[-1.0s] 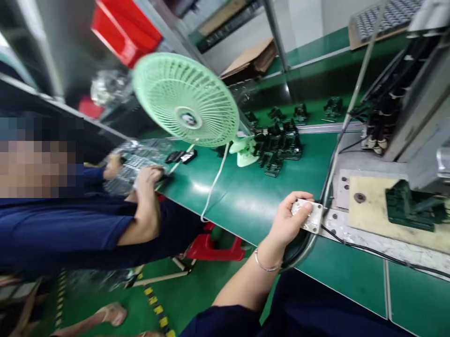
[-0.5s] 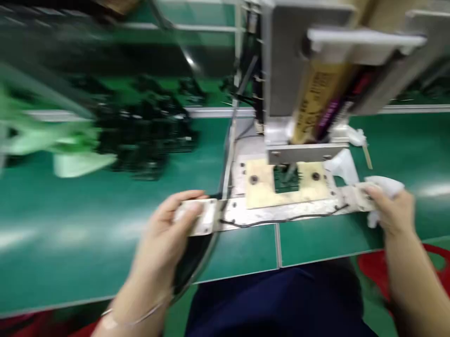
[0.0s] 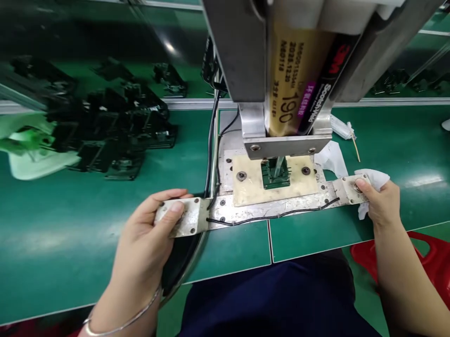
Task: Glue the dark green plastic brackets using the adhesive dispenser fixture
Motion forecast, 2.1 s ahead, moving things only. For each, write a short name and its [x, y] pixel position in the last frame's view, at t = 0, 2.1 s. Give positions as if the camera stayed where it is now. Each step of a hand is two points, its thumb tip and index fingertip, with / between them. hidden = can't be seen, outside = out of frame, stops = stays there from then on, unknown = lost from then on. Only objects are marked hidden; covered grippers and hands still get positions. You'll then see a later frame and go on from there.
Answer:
white wiping cloth: [374, 183] [303, 303]
dark green plastic bracket: [276, 173] outside
left hand: [190, 198]/[183, 193] [278, 280]/[277, 315]
right hand: [352, 179]/[356, 175] outside/[309, 322]

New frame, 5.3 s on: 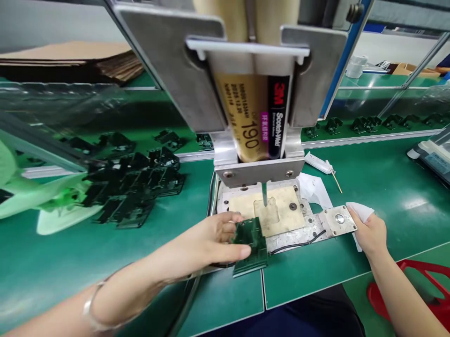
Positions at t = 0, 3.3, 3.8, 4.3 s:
right hand: [348, 208]/[346, 207] [337, 210]/[339, 207] stops

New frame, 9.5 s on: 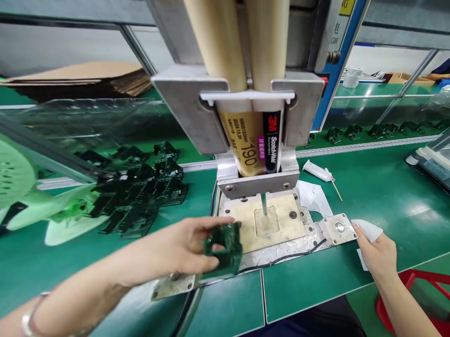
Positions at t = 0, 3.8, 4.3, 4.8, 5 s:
dark green plastic bracket: [224, 249] [268, 220] stops
left hand: [222, 258]/[237, 218] [188, 258]/[191, 249] [201, 254]/[188, 247] [193, 257]/[186, 248] [192, 257]/[186, 248]
right hand: [353, 225]/[351, 225] [340, 222]/[350, 232] [341, 219]/[345, 218] stops

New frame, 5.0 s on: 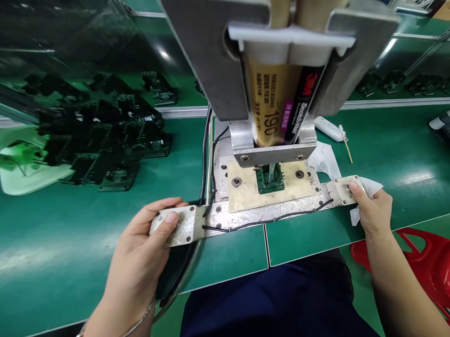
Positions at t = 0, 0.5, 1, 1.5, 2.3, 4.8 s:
white wiping cloth: [368, 191] [366, 192] [367, 192] [308, 292] [394, 248] [370, 199]
dark green plastic bracket: [270, 178] [270, 178] [267, 197] [264, 322] [263, 292] hidden
left hand: [184, 211]/[178, 202] [244, 197]/[222, 159] [272, 188]/[266, 177] [294, 276]/[282, 286] outside/[265, 240] [218, 173]/[213, 155]

